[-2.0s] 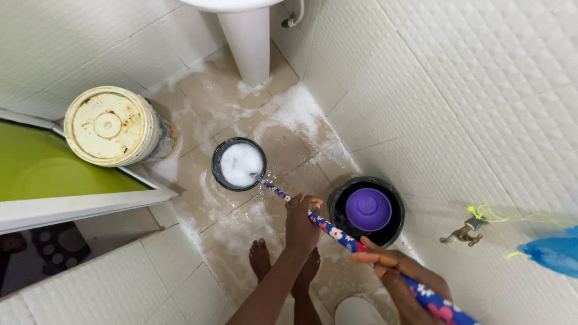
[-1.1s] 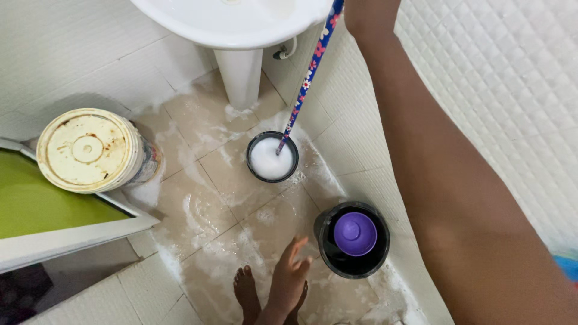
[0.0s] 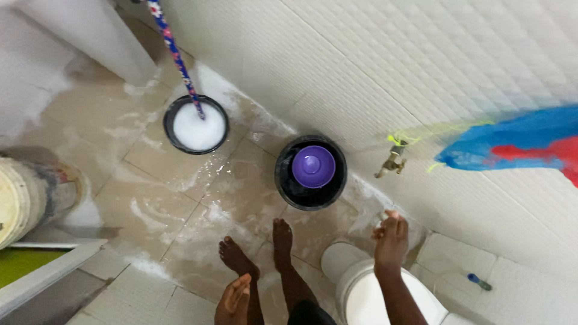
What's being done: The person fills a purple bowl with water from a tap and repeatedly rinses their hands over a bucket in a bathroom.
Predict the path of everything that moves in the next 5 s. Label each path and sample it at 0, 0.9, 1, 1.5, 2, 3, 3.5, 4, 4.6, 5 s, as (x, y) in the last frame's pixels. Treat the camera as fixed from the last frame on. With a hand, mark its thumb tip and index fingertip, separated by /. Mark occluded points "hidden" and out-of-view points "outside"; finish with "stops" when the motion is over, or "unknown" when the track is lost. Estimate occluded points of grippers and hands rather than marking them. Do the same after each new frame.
left hand: (245, 286)/(243, 280) (286, 285)/(283, 277) (287, 283)/(284, 277) (292, 284)/(290, 278) (293, 288)/(293, 279) (293, 287)/(293, 278) (294, 289)/(294, 279) (295, 287)/(294, 277) (295, 286)/(295, 278) (291, 280)/(291, 276)
right hand: (390, 214)/(379, 212) (415, 171)/(407, 168) (415, 167)/(412, 160) (412, 166)/(403, 161) (409, 169)/(397, 170) (408, 166)/(403, 165) (408, 170)/(402, 163) (406, 170)/(405, 162) (408, 172)/(399, 165) (377, 197)/(385, 190)

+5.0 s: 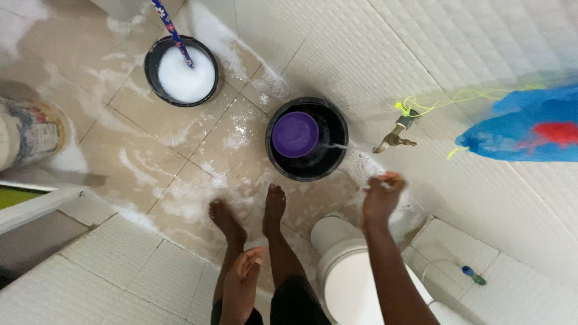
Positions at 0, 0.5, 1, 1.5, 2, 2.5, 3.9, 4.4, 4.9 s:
purple plastic bowl: (294, 135) (298, 131) (299, 130) (300, 133) (320, 143) (366, 201) (472, 313) (499, 288) (366, 184)
left hand: (258, 257)/(261, 251) (252, 242)/(255, 234) (254, 240)/(257, 232) (252, 234)/(255, 229) (250, 233)/(252, 232) (253, 246)/(256, 237) (249, 250)/(251, 239) (247, 251)/(249, 240) (244, 249)/(246, 240)
right hand: (372, 176)/(382, 170) (302, 148)/(309, 153) (304, 147)/(307, 151) (301, 152)/(308, 151) (318, 171)/(323, 166) (353, 225)/(350, 222) (449, 309)/(445, 317) (452, 288)/(448, 296) (367, 206)/(365, 210)

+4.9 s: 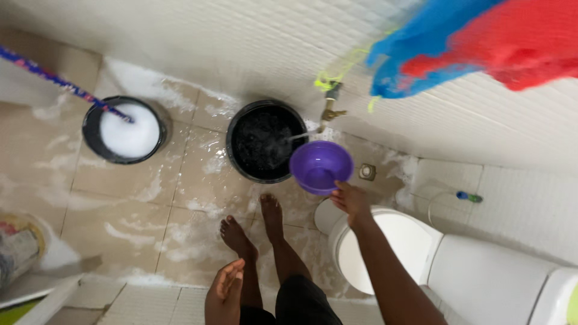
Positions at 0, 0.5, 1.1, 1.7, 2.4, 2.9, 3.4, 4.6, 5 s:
purple plastic bowl: (321, 167) (259, 134) (256, 147) (242, 180) (29, 263) outside outside outside outside
left hand: (238, 272)/(239, 262) (246, 265)/(247, 260) (255, 266)/(255, 260) (215, 254)/(217, 245) (31, 303)/(34, 284) outside outside (19, 275)/(40, 262) (65, 282)/(81, 269)
right hand: (338, 183)/(339, 186) (262, 152)/(266, 150) (276, 151)/(280, 148) (270, 188)/(271, 178) (9, 249)/(13, 227) outside outside outside outside

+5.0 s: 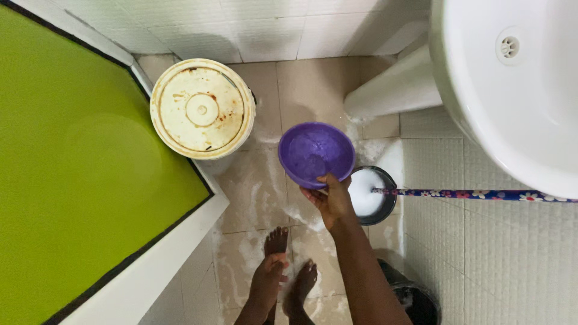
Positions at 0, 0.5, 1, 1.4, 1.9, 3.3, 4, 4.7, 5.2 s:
purple plastic bowl: (316, 155) (337, 79) (316, 164) (300, 210) (340, 195) (389, 311) outside (364, 317) (378, 194)
left hand: (281, 264)/(284, 259) (276, 277)/(276, 275) (278, 284)/(276, 283) (279, 284)/(276, 285) (285, 293)/(280, 290) outside outside outside/(342, 316) (364, 226)/(347, 198)
right hand: (320, 176)/(337, 168) (357, 79)/(356, 104) (324, 193)/(333, 179) (323, 219)/(314, 220) (367, 213)/(357, 214) (381, 323)/outside outside outside (411, 161)/(393, 152)

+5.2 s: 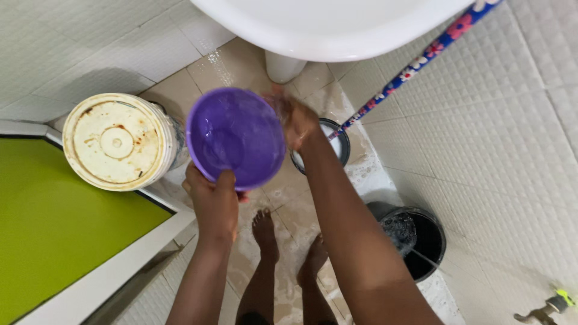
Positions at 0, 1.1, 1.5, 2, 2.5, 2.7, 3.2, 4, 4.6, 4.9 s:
purple plastic bowl: (237, 138) (219, 129) (288, 92) (275, 119) (218, 85) (166, 45) (136, 31) (243, 177) (240, 180) (236, 179)
stained cream lidded bucket: (121, 142) (121, 142) (121, 142) (121, 142) (121, 142) (121, 142) (121, 142) (141, 140) (149, 138) (162, 122)
left hand: (230, 173)/(212, 156) (208, 159)/(196, 148) (226, 182)/(207, 171) (228, 204)/(216, 190) (208, 224)/(200, 209) (201, 231)/(196, 219) (198, 242)/(198, 233) (133, 174)/(114, 183) (137, 164)/(136, 173) (170, 139)/(180, 140)
right hand: (288, 95)/(271, 95) (244, 153)/(252, 135) (289, 114)/(289, 111) (284, 146)/(293, 133) (227, 104)/(247, 84) (177, 61)/(208, 37) (144, 45)/(166, 29) (254, 195)/(259, 188) (252, 197)/(257, 190) (248, 196)/(254, 186)

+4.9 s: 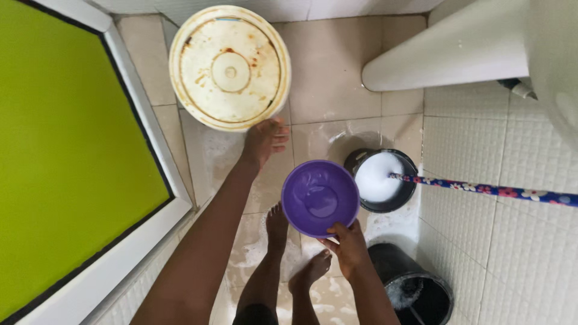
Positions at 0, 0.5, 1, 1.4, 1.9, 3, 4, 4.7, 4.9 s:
purple plastic bowl: (320, 199) (327, 198) (337, 208) (330, 205) (341, 211) (347, 213) (275, 5) (384, 294) outside
stained cream lidded bucket: (229, 70) (229, 71) (279, 77) (311, 82) (330, 86) (349, 62) (370, 59) stops
left hand: (267, 119)/(273, 122) (203, 107)/(182, 83) (257, 116)/(230, 96) (298, 132)/(270, 115) (290, 131)/(285, 125) (319, 84)/(310, 84) (237, 190)/(239, 175) (237, 228)/(214, 212) (228, 241)/(202, 225)
right hand: (331, 227)/(334, 214) (340, 226)/(346, 209) (351, 236)/(355, 221) (343, 231)/(346, 216) (350, 237)/(353, 221) (358, 240)/(359, 225) (271, 39)/outside (386, 323)/(400, 311) outside

